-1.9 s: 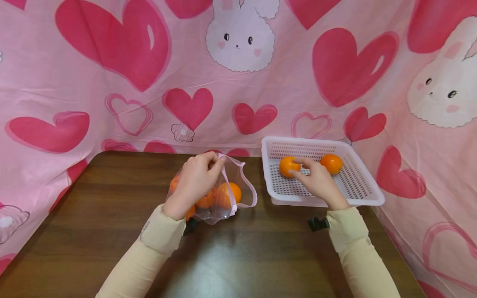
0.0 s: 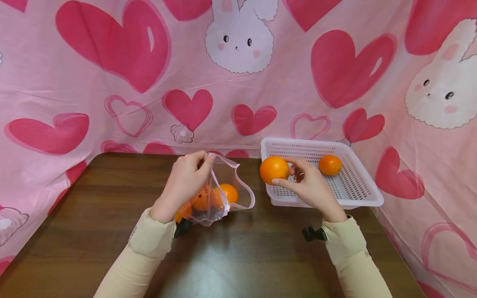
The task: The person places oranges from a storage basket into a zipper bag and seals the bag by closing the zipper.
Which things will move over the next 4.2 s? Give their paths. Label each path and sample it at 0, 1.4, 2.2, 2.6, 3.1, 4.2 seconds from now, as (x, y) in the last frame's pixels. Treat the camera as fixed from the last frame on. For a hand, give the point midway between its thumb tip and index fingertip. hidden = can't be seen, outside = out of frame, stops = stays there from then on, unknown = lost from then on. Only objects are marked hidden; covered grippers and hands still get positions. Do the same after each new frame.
clear zipper bag: (213, 191) (209, 190) (213, 192) (212, 195) (211, 202) (208, 206)
orange: (227, 196) (223, 197) (226, 198) (228, 203) (228, 207) (229, 213)
orange: (274, 171) (204, 172) hidden hidden hidden hidden
orange: (330, 166) (330, 166) (330, 166) (329, 165) (329, 171) (318, 161)
left hand: (210, 165) (202, 158) (214, 166) (222, 172) (225, 182) (229, 184)
right hand: (278, 172) (277, 167) (325, 152) (325, 161) (328, 169) (319, 160)

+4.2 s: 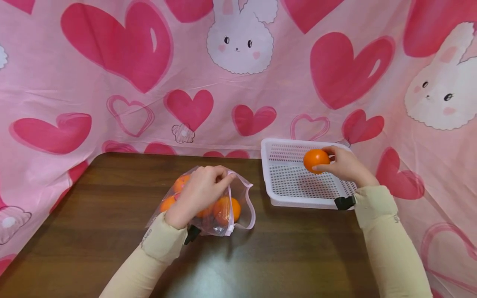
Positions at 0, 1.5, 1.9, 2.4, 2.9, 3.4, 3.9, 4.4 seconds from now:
clear zipper bag: (207, 204) (207, 201) (207, 198) (210, 198) (209, 203) (208, 205) (221, 187) (223, 188)
orange: (316, 161) (240, 197) hidden hidden hidden hidden hidden hidden
left hand: (229, 183) (228, 177) (220, 171) (213, 166) (219, 174) (216, 177) (213, 193) (182, 175)
right hand: (318, 161) (248, 203) (250, 203) (245, 205) (241, 192) (240, 187) (254, 159) (272, 155)

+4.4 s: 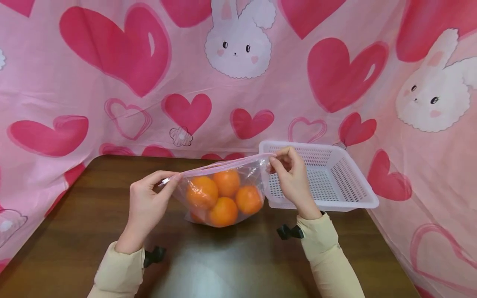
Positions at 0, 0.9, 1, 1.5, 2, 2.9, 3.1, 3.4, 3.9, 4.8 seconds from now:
clear zipper bag: (223, 190) (227, 198) (226, 197) (225, 196) (224, 199) (223, 203) (224, 204) (225, 204) (226, 201) (222, 195)
left hand: (181, 178) (179, 168) (178, 166) (182, 159) (194, 158) (203, 161) (204, 163) (201, 164) (193, 160) (188, 165)
right hand: (271, 158) (278, 163) (277, 165) (276, 155) (225, 166) (208, 160) (209, 161) (212, 166) (218, 168) (230, 166)

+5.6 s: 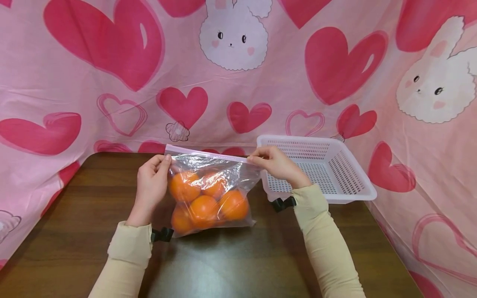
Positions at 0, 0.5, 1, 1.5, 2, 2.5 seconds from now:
clear zipper bag: (212, 191) (208, 193) (207, 191) (205, 189) (205, 190) (205, 183)
left hand: (169, 159) (166, 159) (164, 156) (175, 172) (185, 174) (189, 166)
right hand: (247, 163) (253, 163) (250, 153) (234, 174) (233, 187) (231, 181)

